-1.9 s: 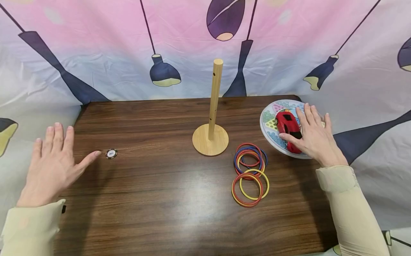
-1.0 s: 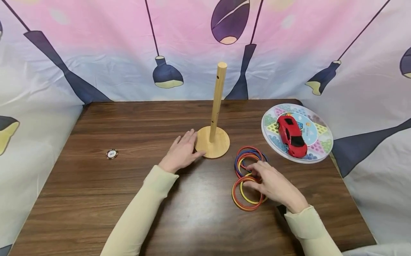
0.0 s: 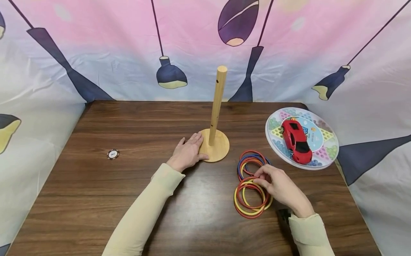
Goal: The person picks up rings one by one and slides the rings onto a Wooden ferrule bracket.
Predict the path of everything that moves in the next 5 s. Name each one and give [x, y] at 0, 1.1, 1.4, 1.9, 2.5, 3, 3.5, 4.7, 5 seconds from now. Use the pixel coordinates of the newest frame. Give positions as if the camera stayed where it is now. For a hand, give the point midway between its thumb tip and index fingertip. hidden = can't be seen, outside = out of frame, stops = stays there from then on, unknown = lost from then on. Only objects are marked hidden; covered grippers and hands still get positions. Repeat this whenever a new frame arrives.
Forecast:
red plastic ring: [251, 194] [252, 126] [251, 110] [239, 86] [228, 84] [218, 106] [215, 136] [210, 145] [210, 145]
right hand: [250, 181] [265, 126] [265, 113] [253, 92] [240, 90] [227, 109] [220, 132] [220, 137] [224, 135]

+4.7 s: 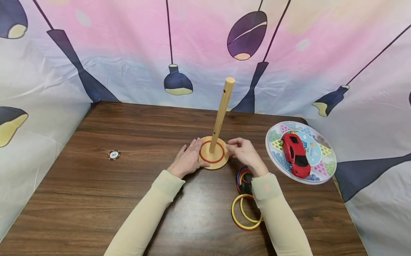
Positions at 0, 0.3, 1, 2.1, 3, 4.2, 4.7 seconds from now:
blue plastic ring: [252, 179] [252, 179] [252, 179] [251, 180] [250, 172] [249, 103] [230, 96]
right hand: [222, 144] [227, 142] [249, 166] [257, 174] [258, 169] [261, 113] [243, 104]

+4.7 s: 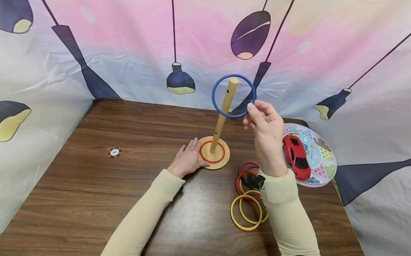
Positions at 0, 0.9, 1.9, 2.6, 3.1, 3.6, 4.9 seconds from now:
blue plastic ring: [234, 96] [217, 137] [212, 151] stops
right hand: [246, 104] [223, 136] [218, 148] [219, 149] [234, 151] [253, 169] [257, 178]

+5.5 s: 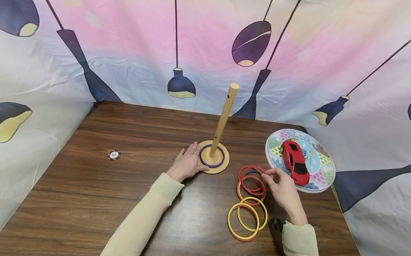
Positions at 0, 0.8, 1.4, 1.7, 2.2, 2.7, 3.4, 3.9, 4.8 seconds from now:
red plastic ring: [253, 179] [254, 156] [246, 129] [242, 118] [236, 108] [235, 102] [230, 121] [216, 148] [213, 154]
right hand: [259, 176] [263, 156] [257, 131] [252, 122] [246, 112] [244, 108] [236, 125] [221, 147] [217, 153]

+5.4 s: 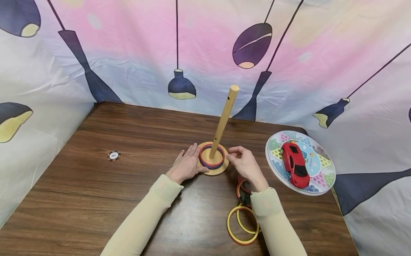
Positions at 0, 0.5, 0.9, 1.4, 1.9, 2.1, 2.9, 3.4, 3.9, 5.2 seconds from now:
red plastic ring: [251, 192] [251, 192] [251, 192] [250, 193] [249, 189] [247, 184] [243, 172] [241, 161] [244, 139] [235, 101]
right hand: [223, 153] [246, 167] [250, 180] [251, 183] [249, 178] [249, 176] [250, 168] [250, 162] [251, 148] [238, 117]

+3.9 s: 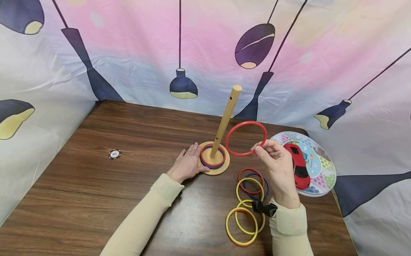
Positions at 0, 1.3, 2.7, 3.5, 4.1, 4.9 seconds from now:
red plastic ring: [247, 139] [237, 101] [214, 153] stops
right hand: [253, 148] [240, 117] [219, 152] [224, 156] [242, 169] [243, 179]

